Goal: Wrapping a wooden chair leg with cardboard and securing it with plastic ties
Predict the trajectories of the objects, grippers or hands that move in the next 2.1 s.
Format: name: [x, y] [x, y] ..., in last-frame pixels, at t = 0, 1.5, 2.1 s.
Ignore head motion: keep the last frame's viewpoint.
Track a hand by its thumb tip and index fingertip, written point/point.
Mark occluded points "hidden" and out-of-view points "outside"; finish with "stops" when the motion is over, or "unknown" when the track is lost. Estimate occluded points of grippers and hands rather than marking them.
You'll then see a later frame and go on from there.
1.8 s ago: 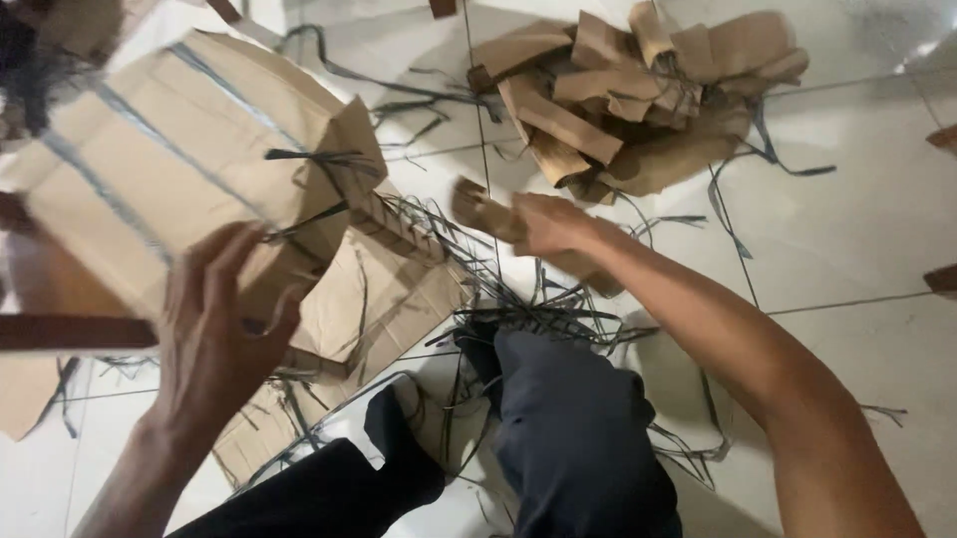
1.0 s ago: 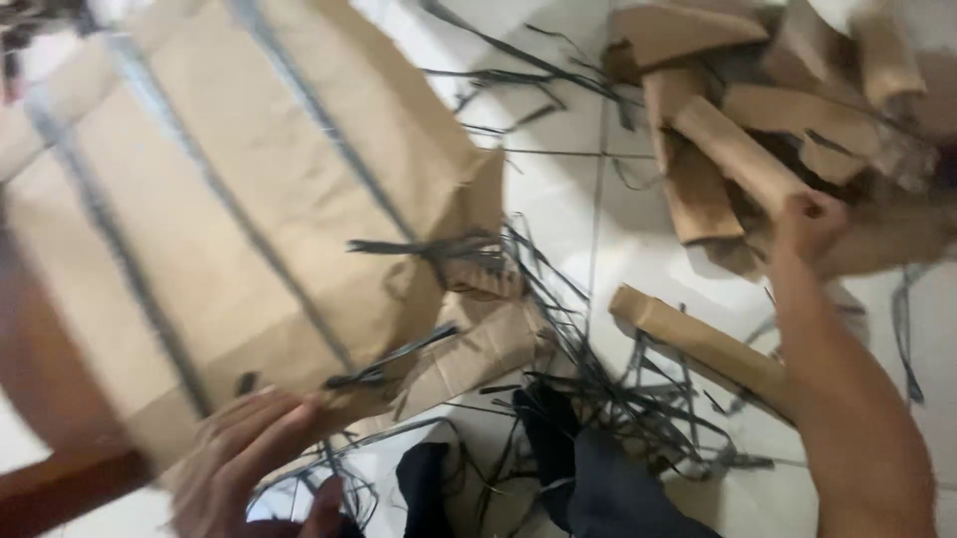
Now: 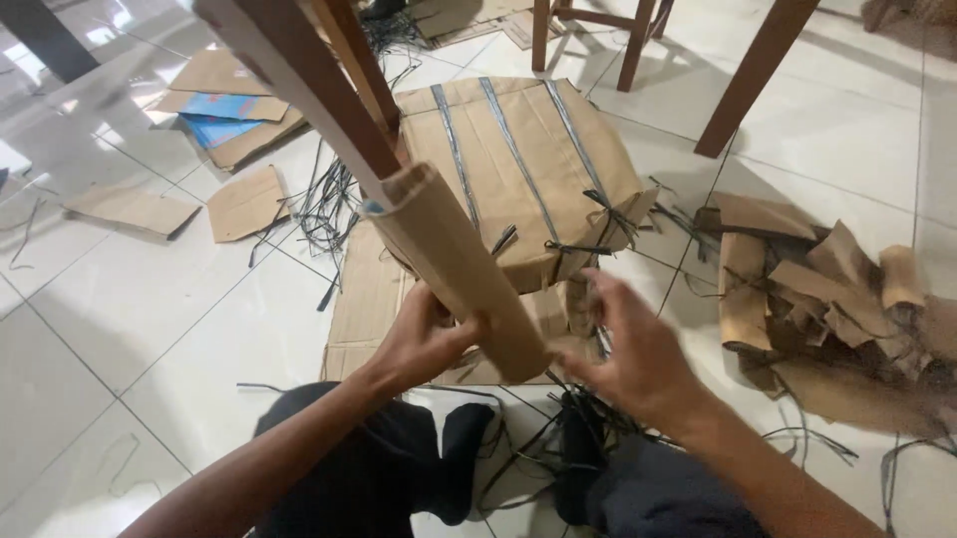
cardboard wrapping sheet: [461, 276] [405, 181] [448, 162]
left hand: [489, 319]/[493, 276] [356, 207]/[336, 179] [436, 197]/[399, 140]
right hand: [556, 343]/[593, 273] [383, 245]/[405, 207] [375, 245]/[384, 213]

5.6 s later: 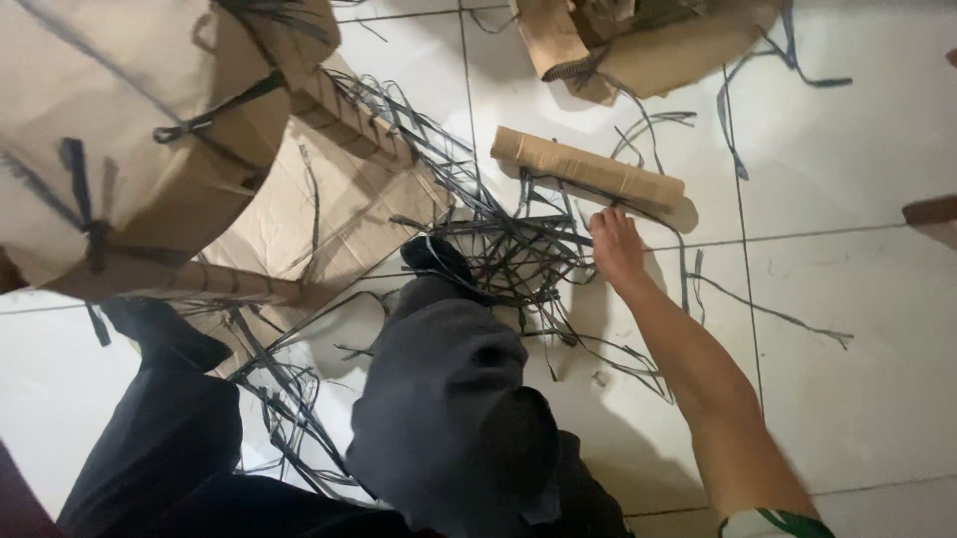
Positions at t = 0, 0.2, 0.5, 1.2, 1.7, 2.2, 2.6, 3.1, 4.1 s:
black plastic tie: [576, 242] [543, 240] outside outside outside outside outside hidden outside
right hand: [595, 228]/[593, 229] [565, 202]/[563, 199] [276, 19]/[280, 7] outside outside outside outside outside outside

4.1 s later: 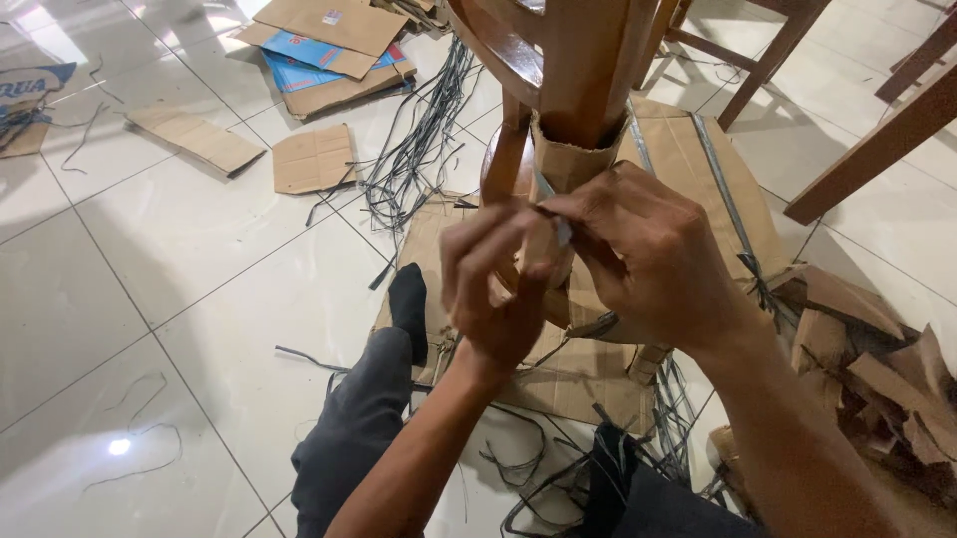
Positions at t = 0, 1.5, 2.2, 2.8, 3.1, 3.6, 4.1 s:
black plastic tie: [553, 209] [580, 185] [586, 206] [572, 184] [583, 181] [570, 174] [564, 170]
left hand: [564, 254]/[545, 232] [547, 245]/[564, 234] [571, 195]/[584, 243] [491, 194]/[510, 192] [495, 158]/[491, 151] [485, 137]/[490, 134] [477, 143]/[484, 135]
right hand: [559, 227]/[543, 210] [605, 204]/[610, 213] [590, 205]/[591, 200] [634, 188]/[646, 187] [673, 181]/[653, 209] [659, 197]/[629, 173] [606, 179]/[598, 171]

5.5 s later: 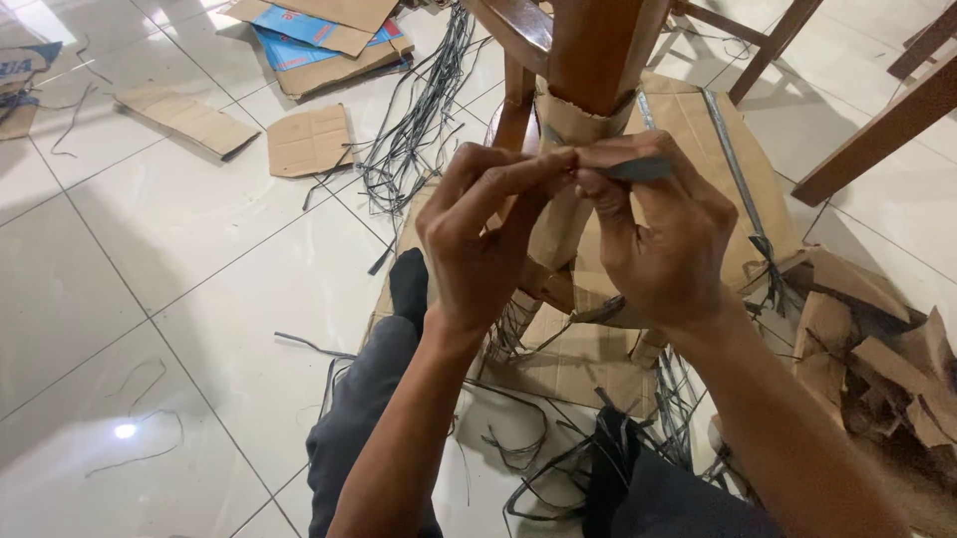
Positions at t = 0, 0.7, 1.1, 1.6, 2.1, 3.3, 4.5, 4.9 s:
left hand: [567, 183]/[563, 153] [572, 179]/[565, 158] [569, 175]/[561, 158] [559, 177]/[554, 160] [552, 180]/[544, 136] [541, 188]/[551, 174] [479, 134]/[494, 152] [492, 184]/[530, 185]
right hand: [579, 171]/[582, 161] [591, 144]/[612, 143] [581, 166]/[592, 154] [576, 168]/[589, 159] [583, 164]/[594, 159] [609, 170]/[621, 163] [615, 164]/[613, 151] [621, 158]/[599, 164]

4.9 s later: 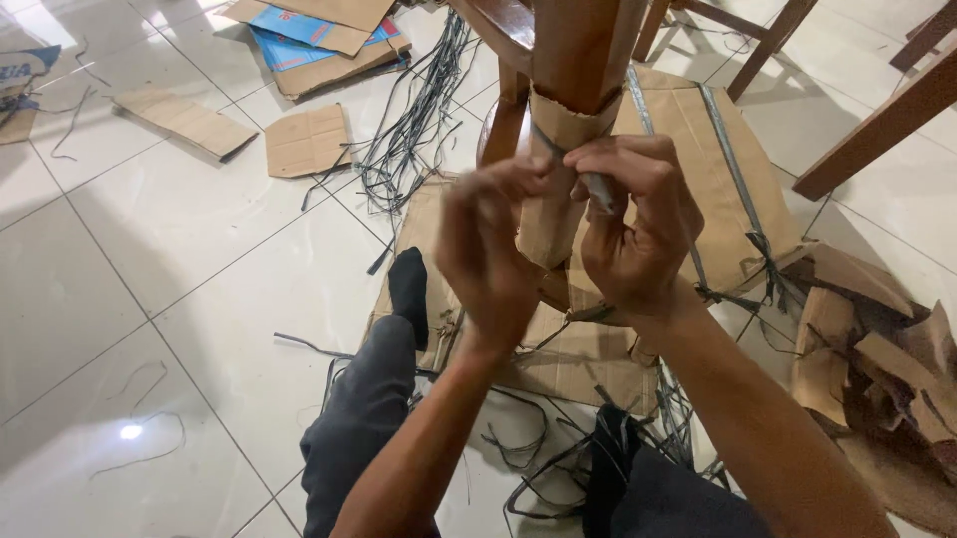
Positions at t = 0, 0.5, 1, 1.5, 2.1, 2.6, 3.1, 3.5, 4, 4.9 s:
black plastic tie: [559, 154] [593, 214] [567, 161] [578, 165] [573, 163] [564, 159] [569, 157] [559, 154] [570, 165] [575, 155]
left hand: [479, 184]/[518, 185] [598, 209]/[606, 192] [552, 183]/[542, 156] [564, 175]/[561, 158] [562, 175]/[554, 158] [565, 178]/[537, 158] [568, 185]/[557, 172] [565, 183]/[555, 171] [575, 194]/[569, 178] [572, 189]/[563, 169]
right hand: [608, 157]/[587, 163] [550, 187]/[545, 171] [568, 171]/[577, 154] [587, 160]/[618, 141] [571, 177]/[585, 157] [582, 168]/[590, 163] [583, 166]/[590, 157] [577, 167]/[580, 151] [598, 173]/[590, 167] [580, 172]/[594, 154]

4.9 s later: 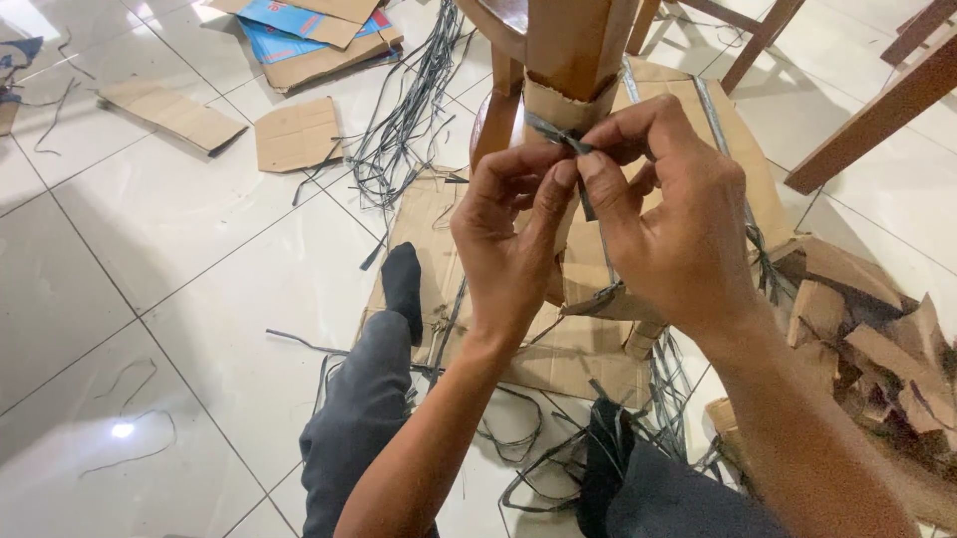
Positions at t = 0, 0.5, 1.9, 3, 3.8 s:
left hand: [573, 181]/[563, 161] [568, 175]/[554, 147] [554, 165]/[552, 158] [567, 181]/[524, 173] [571, 184]/[537, 163]
right hand: [581, 164]/[595, 145] [584, 162]/[603, 133] [577, 169]/[580, 154] [581, 155]/[593, 156] [593, 127]/[610, 133]

